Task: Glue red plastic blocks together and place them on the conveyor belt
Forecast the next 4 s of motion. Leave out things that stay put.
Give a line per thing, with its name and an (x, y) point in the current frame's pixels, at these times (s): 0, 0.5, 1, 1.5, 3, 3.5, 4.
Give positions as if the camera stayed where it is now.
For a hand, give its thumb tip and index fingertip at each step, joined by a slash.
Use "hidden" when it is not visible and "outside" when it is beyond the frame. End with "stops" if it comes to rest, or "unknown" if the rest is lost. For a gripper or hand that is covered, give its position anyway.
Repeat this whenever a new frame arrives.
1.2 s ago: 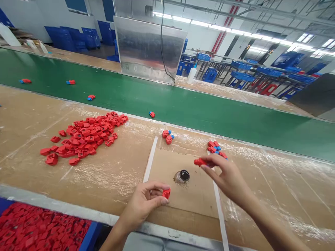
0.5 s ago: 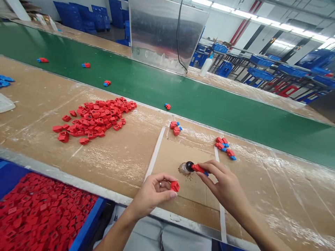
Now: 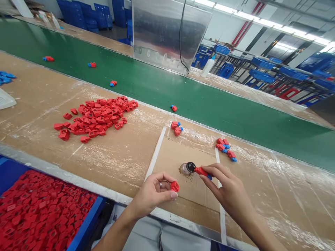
red and blue plastic piece: (203, 172) (194, 189) (187, 193) (183, 195) hidden hidden hidden
small red plastic block: hidden hidden hidden hidden hidden (135, 152) (136, 164)
red and blue plastic piece: (174, 108) (174, 108) (174, 108) (174, 108) (174, 108) (174, 108) (220, 106)
left hand: (179, 195)/(175, 185) (182, 199)/(180, 186) (181, 202)/(182, 191) (179, 200)/(181, 197) (116, 124)/(116, 127) (136, 152)/(133, 153) (141, 163)/(139, 164)
right hand: (205, 174)/(202, 171) (197, 194)/(194, 188) (189, 198)/(186, 199) (187, 198)/(181, 200) unknown

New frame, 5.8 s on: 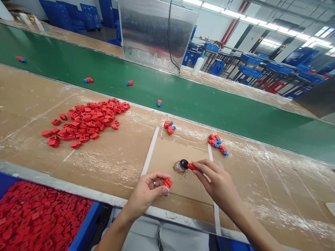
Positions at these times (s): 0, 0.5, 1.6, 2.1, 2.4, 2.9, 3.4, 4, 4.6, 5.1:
small red plastic block: (167, 183) (171, 187) (170, 194) hidden hidden hidden hidden hidden hidden hidden
red and blue plastic piece: (193, 167) (187, 183) (177, 199) hidden hidden hidden hidden hidden hidden hidden
small red plastic block: hidden hidden (114, 125) (114, 123) (115, 129) (128, 150) (151, 165) (169, 180) (169, 179) (170, 183)
red and blue plastic piece: (159, 103) (159, 103) (159, 103) (159, 103) (159, 103) (185, 97) (221, 122) (195, 166) (192, 167) (193, 178)
left hand: (170, 189)/(170, 179) (174, 194)/(174, 182) (175, 205)/(179, 193) (114, 127)/(117, 125) (117, 132)/(118, 132) (132, 155)/(134, 148) (154, 170)/(155, 161) (171, 185)/(171, 173) (172, 186)/(172, 174) (173, 191)/(173, 178)
right hand: (197, 169)/(190, 164) (192, 190)/(186, 181) (182, 203)/(177, 201) unknown

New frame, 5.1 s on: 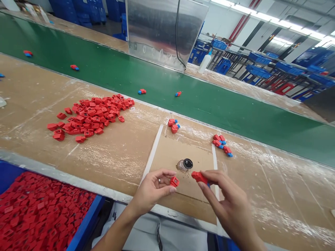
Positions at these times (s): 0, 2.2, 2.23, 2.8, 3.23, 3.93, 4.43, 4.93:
small red plastic block: hidden (123, 126) (123, 126) (139, 141) (156, 156) (177, 179) (176, 181) (178, 182)
red and blue plastic piece: (178, 93) (178, 93) (178, 93) (194, 85) (227, 92) (204, 161) (197, 162) (204, 165)
left hand: (176, 188)/(176, 176) (123, 124)/(123, 126) (123, 125)/(124, 125) unknown
right hand: (202, 181)/(199, 176) (226, 112)/(220, 116) (224, 110)/(218, 114) (188, 99)/(190, 100) (204, 114)/(209, 118) (201, 167)/(197, 161) (196, 167)/(194, 163) (203, 172)/(201, 167)

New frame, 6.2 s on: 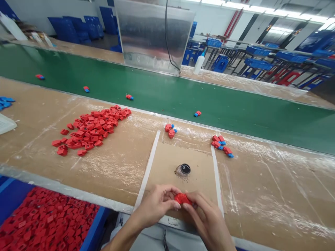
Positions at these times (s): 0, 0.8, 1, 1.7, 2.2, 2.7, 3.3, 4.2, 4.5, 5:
small red plastic block: hidden hidden (127, 110) (142, 159) (161, 184) (167, 187) (168, 188) (172, 189) (176, 190) (178, 192)
red and blue plastic piece: (197, 114) (197, 114) (197, 114) (222, 133) (213, 183) (195, 173) (195, 173) (201, 188) (195, 192) (187, 193)
left hand: (182, 212)/(186, 199) (134, 102)/(131, 98) (135, 113)/(132, 113) (143, 160)/(143, 154) (162, 182)/(165, 180) (171, 194)/(169, 178) (170, 196)/(170, 183) (176, 194)/(173, 180) (177, 193)/(179, 183) (179, 196)/(182, 186)
right hand: (191, 205)/(186, 203) (229, 130)/(218, 138) (224, 119)/(220, 123) (221, 134)/(219, 130) (214, 183)/(208, 173) (194, 174)/(192, 170) (197, 176)/(194, 173) (205, 194)/(204, 184) (200, 197)/(197, 188) (189, 196)/(187, 189)

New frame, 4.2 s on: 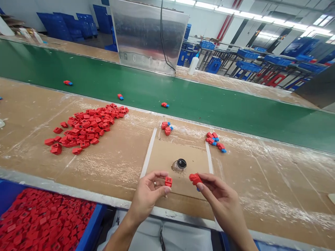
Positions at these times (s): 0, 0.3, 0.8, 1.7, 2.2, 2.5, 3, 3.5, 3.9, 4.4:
small red plastic block: (168, 182) (173, 183) (174, 185) (172, 187) hidden hidden hidden hidden hidden hidden
red and blue plastic piece: (195, 179) (190, 183) (182, 184) (178, 189) hidden hidden hidden hidden hidden hidden
small red plastic block: hidden hidden hidden hidden hidden (105, 126) (150, 153) (163, 170) (165, 175) (166, 176)
red and blue plastic piece: (165, 105) (165, 105) (165, 105) (165, 105) (165, 105) (165, 105) (193, 98) (208, 135) (189, 159) (183, 161)
left hand: (172, 187)/(169, 174) (173, 186)/(175, 177) (175, 188)/(177, 180) (177, 194)/(178, 188) (102, 126)/(102, 124) (108, 127)/(107, 128) (153, 152)/(152, 153) (167, 175)/(166, 165) (169, 180)/(169, 169) (169, 181)/(170, 171)
right hand: (200, 184)/(198, 176) (194, 188)/(192, 180) (185, 188)/(182, 182) (181, 195)/(176, 194) unknown

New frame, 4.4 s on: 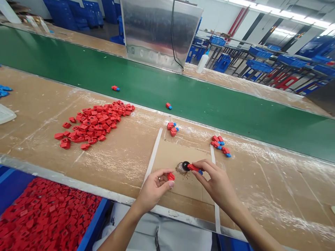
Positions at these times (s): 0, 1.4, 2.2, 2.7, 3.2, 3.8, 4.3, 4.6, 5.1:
small red plastic block: (171, 176) (173, 186) hidden hidden hidden hidden hidden hidden hidden
red and blue plastic piece: (195, 168) (180, 186) hidden hidden hidden hidden hidden hidden hidden
small red plastic block: hidden hidden hidden hidden hidden (126, 148) (156, 161) (177, 177) (174, 181)
red and blue plastic piece: (169, 106) (169, 106) (169, 106) (169, 106) (169, 106) (210, 125) (230, 178) (225, 176) (200, 170)
left hand: (174, 182)/(175, 172) (176, 192)/(178, 184) (156, 167)/(156, 158) (106, 131)/(108, 128) (93, 128)/(104, 130) (127, 150)/(130, 148) (158, 167)/(159, 157) (179, 182)/(177, 174) (177, 187)/(174, 179)
right hand: (194, 169)/(193, 168) (183, 190)/(180, 189) unknown

